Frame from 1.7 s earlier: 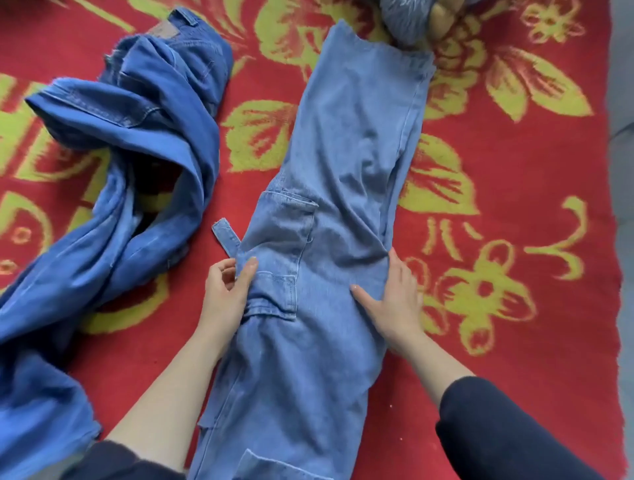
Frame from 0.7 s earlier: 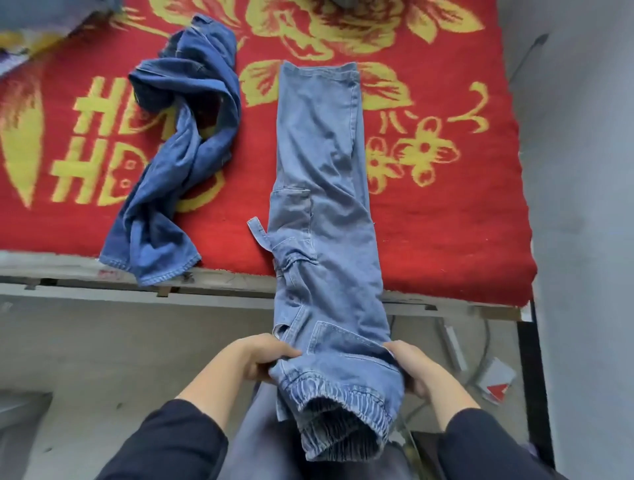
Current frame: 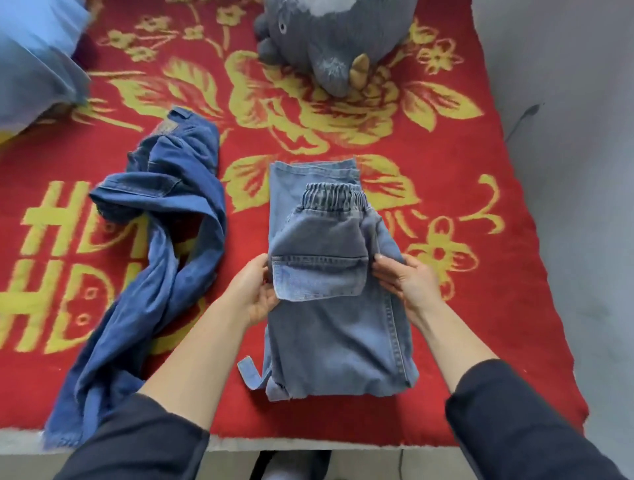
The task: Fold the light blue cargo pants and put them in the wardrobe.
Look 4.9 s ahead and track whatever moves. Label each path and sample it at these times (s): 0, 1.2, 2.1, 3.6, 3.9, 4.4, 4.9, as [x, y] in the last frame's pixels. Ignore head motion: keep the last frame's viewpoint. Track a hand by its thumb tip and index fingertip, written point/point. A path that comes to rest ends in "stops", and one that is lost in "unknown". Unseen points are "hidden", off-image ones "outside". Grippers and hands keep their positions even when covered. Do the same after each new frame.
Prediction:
light blue cargo pants: [332, 292] [328, 258] [358, 321] [334, 311] [341, 365] outside hidden
left hand: [281, 260]/[288, 262] [289, 332]/[276, 323] [305, 343]/[306, 347] [325, 297]/[308, 273] [323, 377]/[321, 342] outside outside
right hand: [374, 260]/[376, 257] [368, 323]/[372, 331] [419, 300]/[416, 289] [344, 279]/[341, 263] [380, 362]/[372, 347] outside outside

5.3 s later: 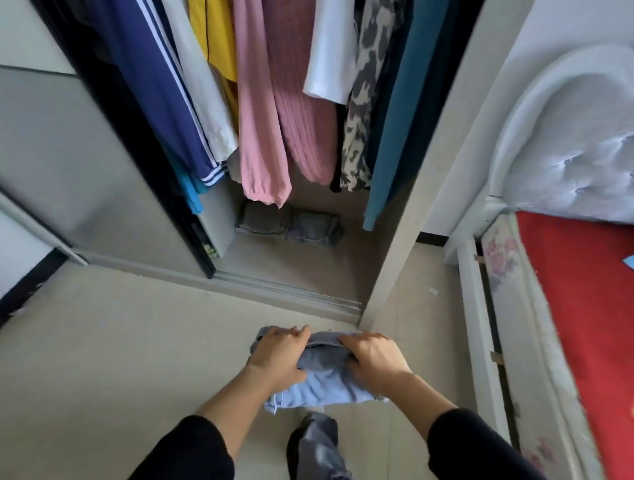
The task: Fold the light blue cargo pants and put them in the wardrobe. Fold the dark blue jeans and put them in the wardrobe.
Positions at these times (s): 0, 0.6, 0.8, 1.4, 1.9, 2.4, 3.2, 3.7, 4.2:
light blue cargo pants: [323, 369] [260, 292] [245, 282] [262, 235] [263, 253] [259, 253] [260, 247] [260, 247] hidden
left hand: [297, 363]/[303, 338] [219, 257]/[228, 242] [205, 249]/[216, 237] [231, 243]/[235, 229] [238, 262]/[244, 246] [236, 260]/[240, 256] [235, 220]/[247, 219] [408, 396]/[425, 387] outside
right hand: [350, 354]/[341, 343] [258, 251]/[251, 244] [240, 247]/[236, 240] [256, 242]/[255, 229] [256, 260]/[270, 247] [256, 261]/[264, 250] [255, 234]/[274, 230] [416, 469]/[464, 473] outside

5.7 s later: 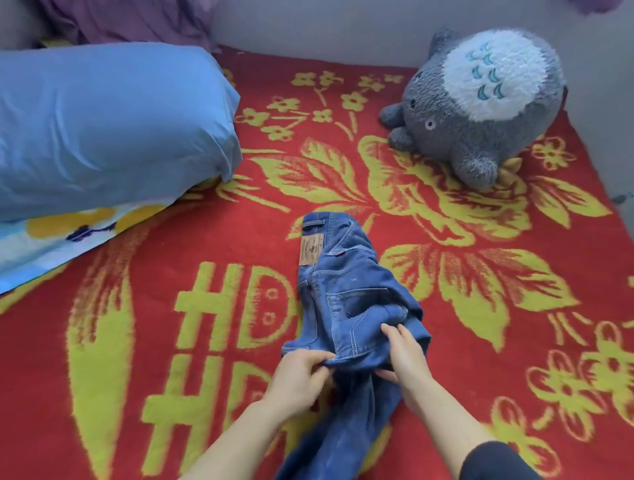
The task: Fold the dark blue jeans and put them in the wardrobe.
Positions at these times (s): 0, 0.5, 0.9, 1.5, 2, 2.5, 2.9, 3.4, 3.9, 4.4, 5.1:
dark blue jeans: [355, 332] [364, 373] [355, 440] [365, 477] outside [413, 329] hidden [391, 319] [371, 381] [366, 373] [378, 432]
left hand: [326, 368]/[341, 365] [365, 451]/[366, 445] outside outside outside [390, 261]/[388, 272] unknown
right hand: [380, 328]/[382, 319] [434, 429]/[433, 414] outside outside outside/[420, 475] outside/[600, 262] unknown

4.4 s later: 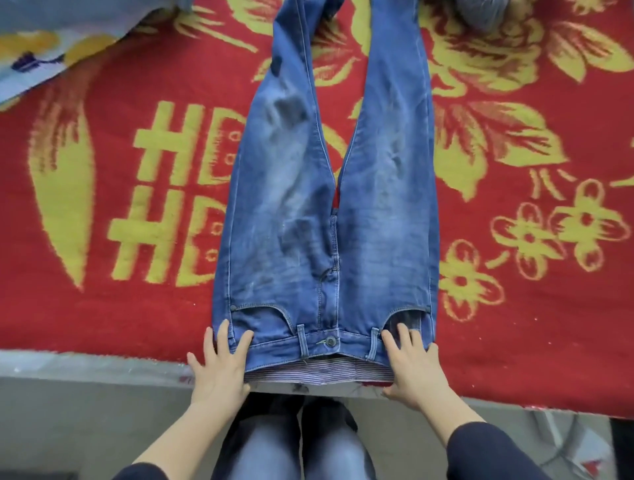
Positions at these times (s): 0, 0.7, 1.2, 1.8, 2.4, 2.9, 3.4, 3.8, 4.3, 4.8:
dark blue jeans: [332, 223] [335, 264] [322, 256] [299, 199] [265, 130] [271, 148] [296, 203] [333, 268] [354, 238] [332, 259]
left hand: [245, 380]/[245, 328] [270, 399]/[271, 388] [239, 214]/[227, 208] [245, 134]/[218, 114] [235, 126]/[219, 106] [230, 126]/[219, 108] [231, 123]/[216, 115] [316, 196]/[318, 173] [374, 188]/[356, 160] [406, 235]/[396, 206]
right hand: [382, 387]/[385, 329] [395, 399]/[402, 391] [328, 208]/[327, 200] [326, 139]/[325, 137] [265, 8]/[272, 10] [282, 39]/[290, 43] [315, 118]/[319, 123] [411, 194]/[428, 201] [425, 156]/[429, 160] [441, 197]/[446, 201]

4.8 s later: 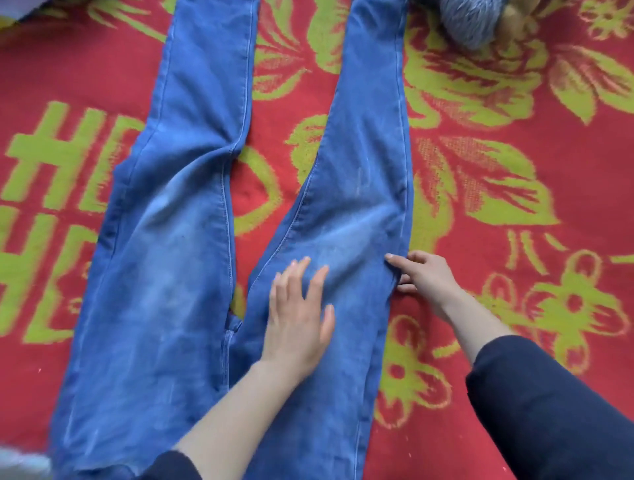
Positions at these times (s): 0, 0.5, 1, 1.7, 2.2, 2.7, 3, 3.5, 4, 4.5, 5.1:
dark blue jeans: [233, 327] [242, 328] [133, 343] [158, 262] [145, 255] [166, 266] [188, 280] [188, 259] [216, 220] [175, 159] [178, 211]
left hand: [326, 309]/[318, 270] [346, 461]/[337, 398] outside [59, 459]/[58, 456] [49, 427]/[47, 427] [63, 384]/[60, 410] [53, 424]/[36, 439] [114, 201]/[103, 172] [133, 148]/[101, 120] [135, 148]/[96, 116] [115, 167]/[116, 154]
right hand: [385, 258]/[393, 263] [390, 315]/[388, 316] [177, 234]/[186, 230] [114, 288]/[136, 292] [89, 288]/[107, 289] [175, 334]/[189, 337] [198, 355]/[227, 350] [221, 165]/[244, 147] [294, 64]/[309, 81] [157, 10]/[166, 16] [191, 179]/[199, 141]

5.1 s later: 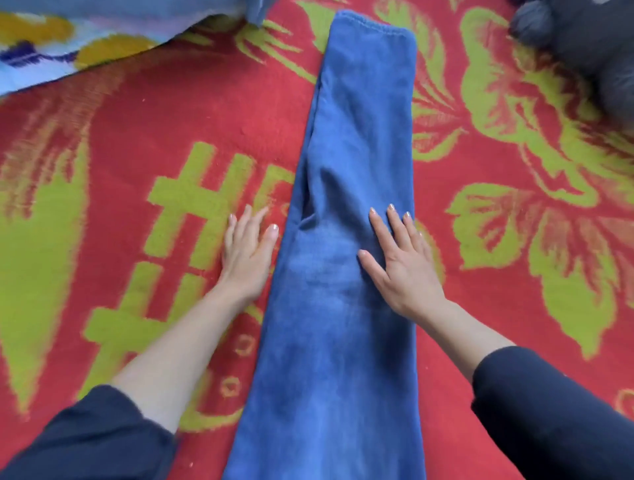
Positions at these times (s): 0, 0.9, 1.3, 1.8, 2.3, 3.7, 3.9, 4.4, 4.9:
dark blue jeans: [347, 287] [337, 426] outside outside [388, 428] [367, 322] [376, 346] outside [417, 474]
left hand: [274, 228]/[266, 208] outside outside outside [268, 307]/[302, 320] outside/[305, 443] outside/[312, 479] outside [343, 399]/[355, 388]
right hand: [363, 252]/[373, 210] outside outside outside [476, 398]/[442, 382] outside/[387, 441] outside/[392, 446] outside [458, 397]/[485, 396]

